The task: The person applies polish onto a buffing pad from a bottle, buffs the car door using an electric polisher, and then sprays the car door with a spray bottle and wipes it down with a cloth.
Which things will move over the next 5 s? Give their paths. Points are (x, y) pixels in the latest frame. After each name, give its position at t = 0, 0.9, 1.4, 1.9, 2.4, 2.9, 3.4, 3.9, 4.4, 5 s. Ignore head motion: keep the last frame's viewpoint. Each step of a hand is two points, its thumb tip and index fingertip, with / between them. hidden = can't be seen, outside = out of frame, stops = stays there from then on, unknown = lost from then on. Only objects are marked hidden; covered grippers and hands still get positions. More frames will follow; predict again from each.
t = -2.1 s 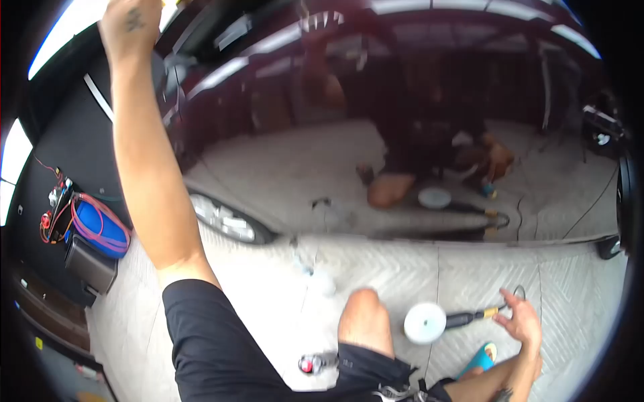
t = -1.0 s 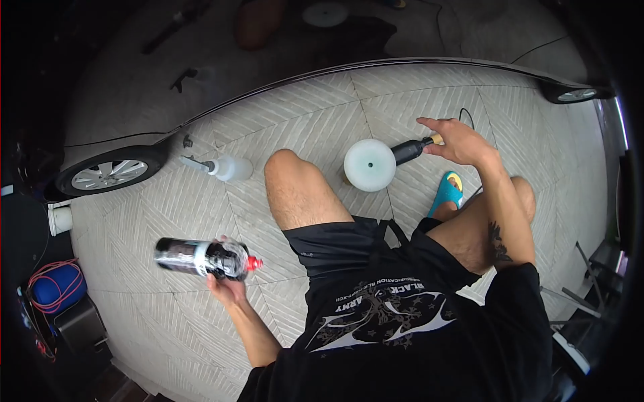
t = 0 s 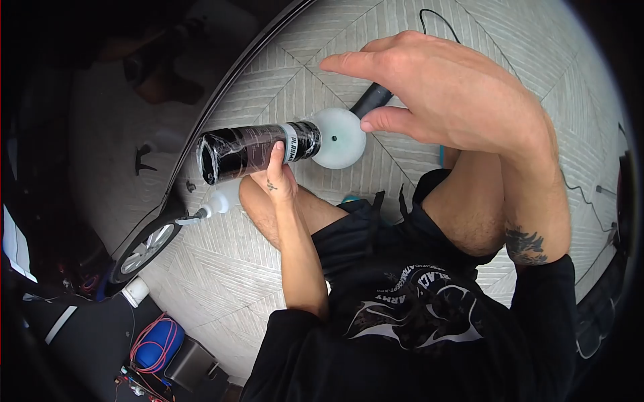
black polish bottle with red cap: (260, 149) (295, 136) (267, 133) (195, 267) (286, 264) (281, 259) stops
yellow and black electric polisher with green pad: (352, 123) (352, 123) (352, 123) (352, 123) (356, 117) (363, 127) (289, 170) hidden hidden hidden
left hand: (280, 143)/(258, 133) (318, 138)/(292, 122) (291, 130)/(267, 116) (203, 261)/(185, 253) (300, 258)/(289, 249) (239, 227)/(228, 222) (255, 207)/(238, 179) unknown
right hand: (379, 120)/(345, 69) (385, 112)/(353, 60) (390, 108)/(362, 51) (378, 85)/(357, 62) (364, 118)/(352, 104) (385, 138)/(373, 122) (348, 182)/(330, 163) (556, 118)/(411, 31) unknown

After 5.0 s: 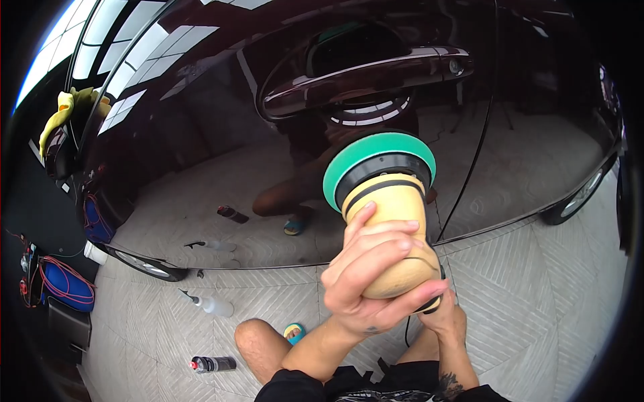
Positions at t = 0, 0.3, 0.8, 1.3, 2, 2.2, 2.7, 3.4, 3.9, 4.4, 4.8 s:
yellow and black electric polisher with green pad: (392, 226) (397, 218) (378, 219) (331, 228) (295, 244) (306, 241) (318, 238) (343, 239) (424, 220) (482, 208) (506, 204)
left hand: (441, 288)/(403, 241) (442, 281)/(406, 231) (429, 300)/(387, 231) (339, 305)/(271, 231) (192, 300)/(190, 243) (191, 304)/(187, 250) (187, 289)/(187, 247) (203, 289)/(199, 245) (304, 306)/(284, 243) (414, 288)/(378, 216) (458, 275)/(415, 199)
right hand: (413, 302)/(429, 269) (418, 299)/(436, 267) (401, 307)/(424, 270) (382, 312)/(402, 268) (417, 295)/(420, 244) (447, 276)/(446, 220) (481, 266)/(470, 201) (483, 263)/(477, 203) (512, 258)/(513, 209) (530, 253)/(533, 208) (535, 251)/(539, 208)

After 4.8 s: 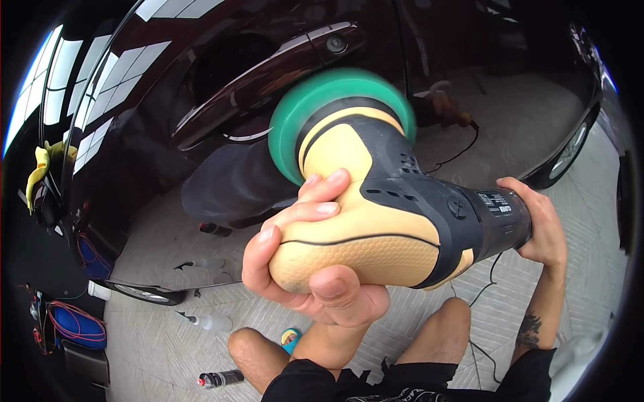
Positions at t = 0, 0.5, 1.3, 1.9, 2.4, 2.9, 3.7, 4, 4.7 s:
yellow and black electric polisher with green pad: (387, 206) (396, 196) (415, 133) (409, 138) (330, 180) (238, 255) (258, 274) (279, 266) (337, 243)
left hand: (305, 302)/(261, 220) (365, 284)/(280, 193) (515, 177)/(483, 134) (483, 193)/(446, 158) (338, 275)/(258, 213) (161, 321)/(142, 247) (208, 328)/(193, 281) (253, 330)/(234, 278) (361, 319)/(319, 253)
right hand: (509, 231)/(503, 182) (509, 234)/(505, 186) (409, 291)/(420, 267) (398, 297)/(417, 264) (358, 301)/(367, 277) (326, 310)/(334, 270) (335, 302)/(340, 271) (350, 297)/(358, 267) (382, 290)/(393, 256)

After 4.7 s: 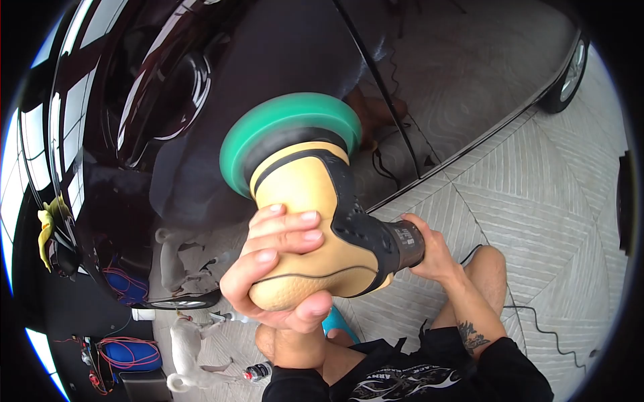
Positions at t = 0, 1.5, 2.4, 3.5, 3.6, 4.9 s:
yellow and black electric polisher with green pad: (322, 216) (356, 192) (281, 267) (323, 249) (328, 245) (369, 213)
left hand: (333, 330)/(262, 248) (411, 266)/(346, 223) (277, 330)/(237, 290) (325, 317)/(293, 272) (334, 316)/(300, 269) (428, 266)/(387, 230)
right hand: (399, 255)/(404, 213) (391, 256)/(406, 215) (349, 277)/(352, 244) (377, 260)/(381, 230) (380, 259)/(385, 229) (410, 246)/(416, 212)

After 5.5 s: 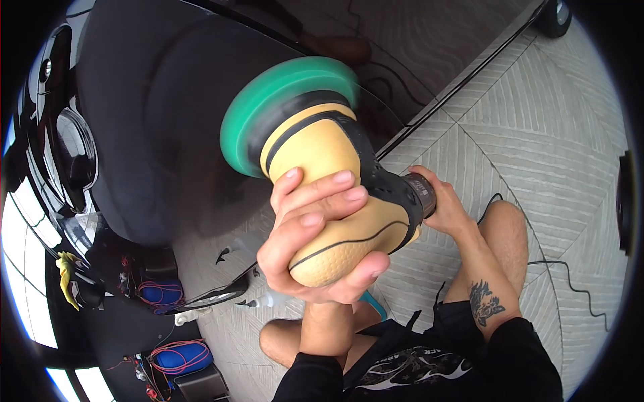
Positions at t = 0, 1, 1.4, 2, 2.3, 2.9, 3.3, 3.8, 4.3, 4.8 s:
yellow and black electric polisher with green pad: (334, 179) (331, 173) (325, 170) (314, 157) (303, 155) (269, 133) (245, 109) (217, 96) (181, 74) (145, 54)
left hand: (405, 261)/(311, 213) (404, 291)/(294, 210) (402, 304)/(288, 212) (403, 305)/(243, 201) (387, 307)/(214, 204) (332, 372)/(92, 189) (176, 368)/(32, 172) unknown
right hand: (412, 208)/(411, 167) (413, 210)/(414, 166) (410, 212)/(411, 166) (406, 219)/(406, 171) (404, 222)/(402, 172) (400, 230)/(396, 173) (400, 232)/(398, 166) (401, 240)/(401, 171) (409, 243)/(409, 194) (399, 248)/(399, 218)

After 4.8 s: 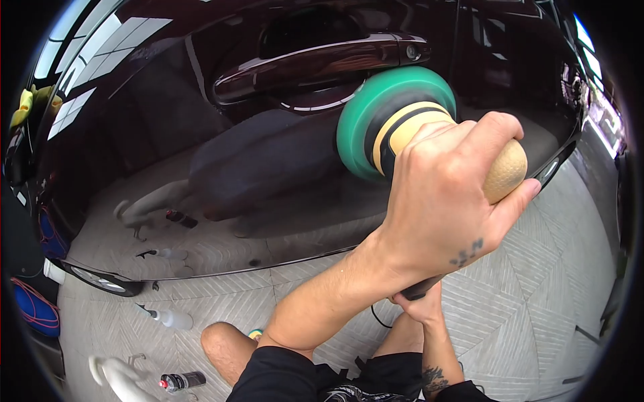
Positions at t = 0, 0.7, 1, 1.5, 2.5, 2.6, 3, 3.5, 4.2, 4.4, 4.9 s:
yellow and black electric polisher with green pad: (423, 146) (418, 142) (427, 141) (416, 138) (340, 156) (327, 158) (274, 215) (253, 226) (248, 224) stops
left hand: (521, 184)/(509, 143) (521, 172)/(507, 131) (531, 170)/(517, 132) (521, 164)/(504, 123) (405, 211)/(359, 153) (382, 213)/(330, 152) (226, 298)/(186, 177) (132, 286)/(132, 187) (111, 279)/(123, 185) (117, 284)/(127, 191) (113, 281)/(123, 191)
right hand: (393, 292)/(401, 275) (397, 288)/(406, 268) (402, 288)/(411, 268) (395, 289)/(405, 268) (363, 302)/(374, 274) (363, 299)/(377, 266) (364, 301)/(372, 254) (364, 298)/(368, 248) (367, 295)/(369, 244) stops

